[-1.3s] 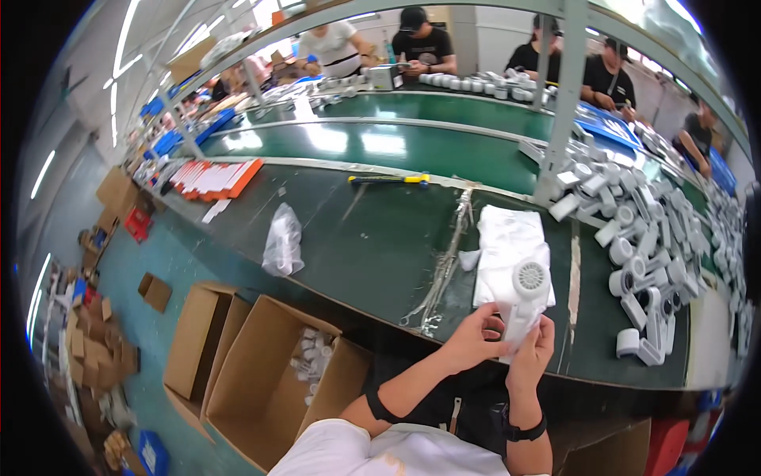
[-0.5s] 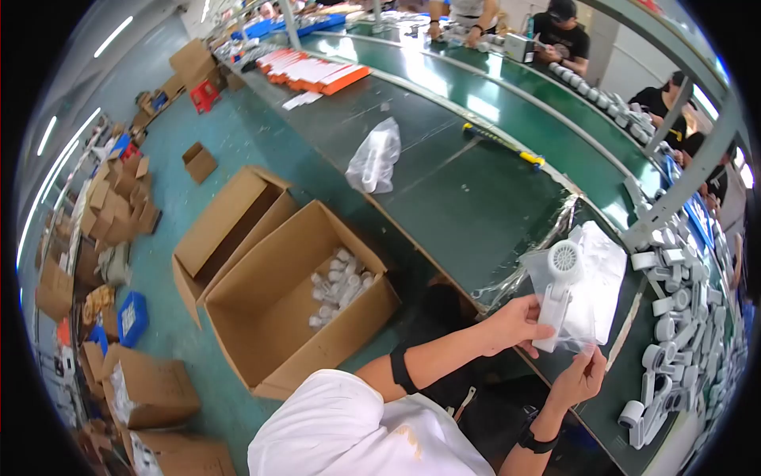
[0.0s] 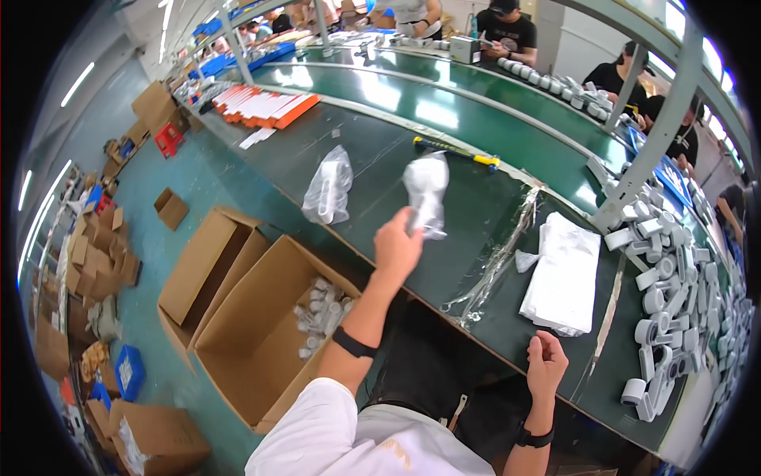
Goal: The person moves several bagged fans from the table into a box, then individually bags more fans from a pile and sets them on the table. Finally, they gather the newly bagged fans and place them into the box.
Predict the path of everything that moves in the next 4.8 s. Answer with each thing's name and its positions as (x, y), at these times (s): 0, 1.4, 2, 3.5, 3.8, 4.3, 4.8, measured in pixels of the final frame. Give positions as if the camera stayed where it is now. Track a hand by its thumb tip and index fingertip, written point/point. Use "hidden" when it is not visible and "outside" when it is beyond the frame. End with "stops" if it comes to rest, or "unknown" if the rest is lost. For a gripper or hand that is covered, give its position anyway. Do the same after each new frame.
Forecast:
white handheld fan in clear bag: (424, 194) (401, 182) (406, 187) stops
white handheld fan: (639, 397) (627, 389) (587, 359) (560, 352) (561, 349) (565, 348) (586, 337)
clear plastic bag: hidden hidden (575, 281) (589, 286) (587, 284) (606, 302) (623, 316)
left hand: (423, 230)/(409, 210) (387, 180)/(387, 167) (547, 301)/(551, 294) (559, 312)/(562, 313) (556, 301)/(557, 303) (566, 336)/(574, 333) (566, 335)/(571, 333)
right hand: (536, 337)/(539, 331) (623, 409)/(636, 400) (570, 377)/(579, 368) (554, 366)/(563, 331) (554, 360)/(563, 334) (555, 357)/(576, 332) (573, 347)/(585, 326)

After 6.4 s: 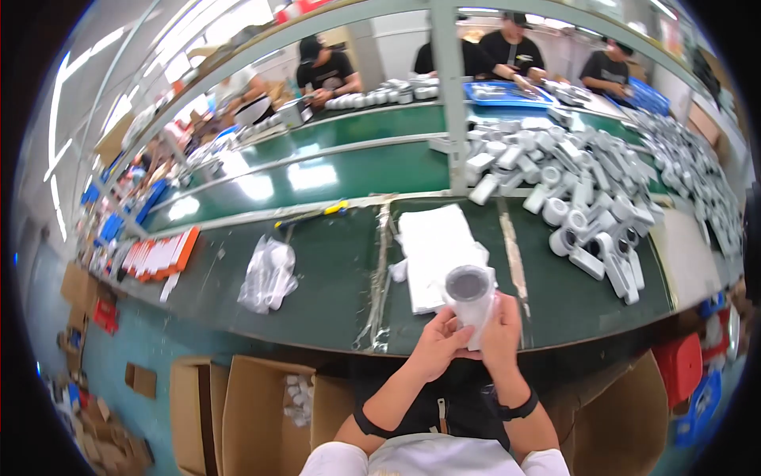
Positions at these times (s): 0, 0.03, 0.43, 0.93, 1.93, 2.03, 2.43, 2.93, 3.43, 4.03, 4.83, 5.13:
white handheld fan: (472, 302) (468, 302) (359, 278) (293, 275) (301, 272) stops
white handheld fan: (575, 252) (575, 252) (575, 252) (575, 252) (546, 277) (523, 300) (466, 316) (470, 302) (491, 277) (401, 271) (319, 270) (319, 270)
clear plastic bag: (471, 296) (468, 296) (362, 276) (292, 278) (299, 274) stops
clear plastic bag: hidden hidden hidden hidden (446, 256) (446, 256) (446, 255) (447, 258) (494, 281) (403, 279) (318, 272) (318, 272)
left hand: (463, 324)/(460, 300) (462, 325)/(460, 302) (377, 309)/(372, 295) (295, 300)/(275, 291) (445, 274)/(443, 272) (448, 275)/(446, 272) (447, 278)/(447, 275) (448, 286)/(450, 283) (482, 347)/(482, 346) (402, 306)/(401, 291) (414, 296)/(403, 277) (446, 297)/(445, 291)
right hand: (491, 302)/(487, 294) (492, 300)/(488, 293) (458, 325)/(455, 322) (533, 297)/(535, 289) (536, 302)/(533, 292) (516, 326)/(513, 312) (477, 339)/(498, 284) (472, 318)/(475, 284) (489, 288)/(499, 270) (464, 321)/(469, 313) (605, 283)/(615, 269) (595, 288)/(602, 280)

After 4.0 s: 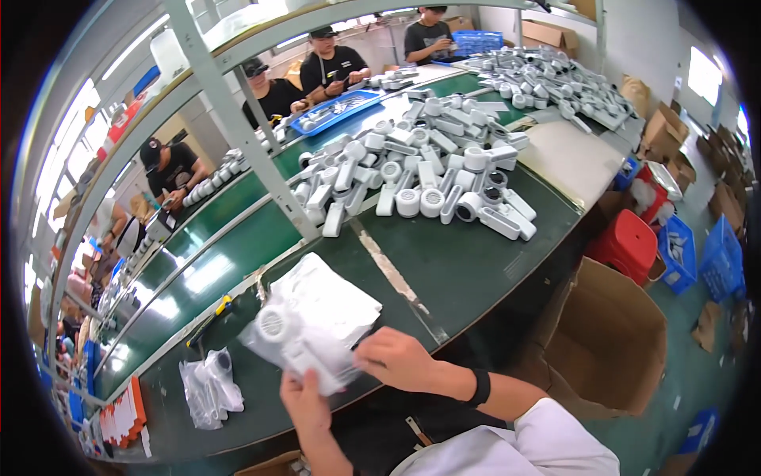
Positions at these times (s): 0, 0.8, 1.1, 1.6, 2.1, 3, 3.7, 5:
white handheld fan: (289, 340) (222, 374) stops
white handheld fan: (485, 214) (481, 214) (468, 225) (398, 345) (366, 349) (354, 321) (349, 315) (241, 363)
clear plastic bag: (297, 345) (222, 375) stops
clear plastic bag: hidden hidden (324, 303) (328, 309) (324, 307) (326, 303) (351, 310) (242, 366)
left hand: (309, 369)/(303, 355) (317, 353)/(298, 342) (347, 338)/(342, 333) (336, 324)/(335, 321) (334, 332)/(335, 327) (345, 330)/(344, 330) (366, 346)/(362, 328) (340, 353)/(324, 342)
right hand: (364, 356)/(363, 347) (497, 234)/(500, 216) (484, 249)/(488, 237) (413, 356)/(404, 335) (382, 352)/(368, 313) (363, 326)/(362, 302) (364, 328)/(359, 315) (509, 239)/(519, 216)

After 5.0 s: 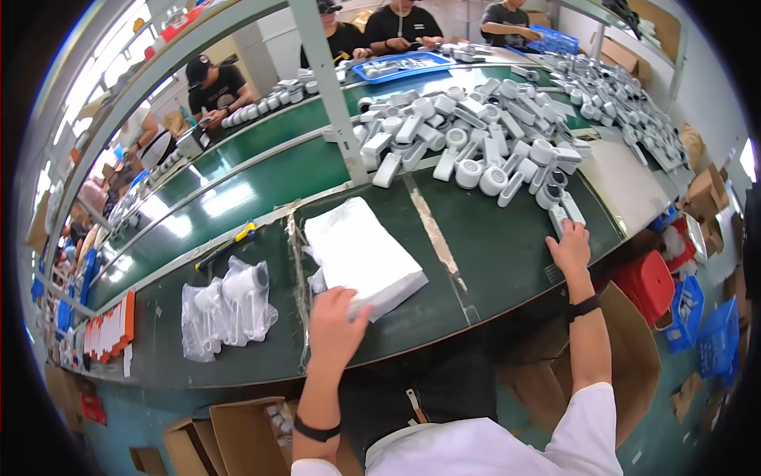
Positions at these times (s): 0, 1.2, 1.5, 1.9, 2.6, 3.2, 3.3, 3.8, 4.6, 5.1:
white handheld fan: (555, 211) (464, 274) (430, 293) (415, 315) (419, 315) (397, 301) (396, 298) (417, 313) (395, 298) (405, 291)
left hand: (365, 309)/(351, 294) (377, 277)/(378, 272) (366, 269)/(367, 262) (381, 289)/(370, 274) (369, 284)/(373, 269) (357, 292)/(364, 269) (355, 291)/(360, 268) (367, 282)/(366, 272) (360, 276)/(362, 269) (355, 264)/(361, 259)
right hand: (552, 239)/(567, 220) (471, 307)/(463, 266) (433, 310)/(432, 284) (432, 323)/(428, 281) (433, 326)/(429, 277) (415, 309)/(395, 278) (415, 305)/(396, 274) (439, 316)/(419, 279) (415, 301)/(397, 274) (419, 295)/(399, 270)

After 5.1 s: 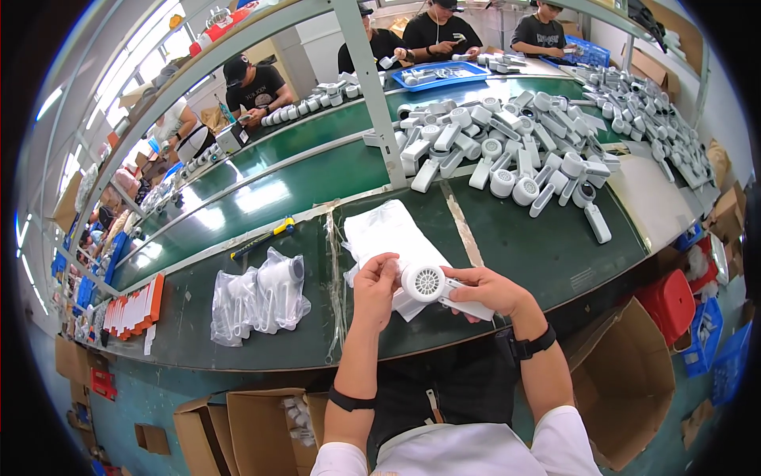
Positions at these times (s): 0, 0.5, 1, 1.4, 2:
white handheld fan: (439, 288) (431, 281) (437, 262) (411, 279) (202, 323)
clear plastic bag: (400, 261) (397, 259) (435, 270) (414, 285) (207, 326)
left hand: (393, 261)/(399, 257) (407, 273)/(407, 265) (432, 318)/(431, 306) (424, 314)/(413, 287) (220, 342)/(207, 342)
right hand: (451, 295)/(434, 269) (440, 292)/(437, 263) (445, 269)/(443, 256) (438, 286)/(438, 278) (437, 328)/(438, 324)

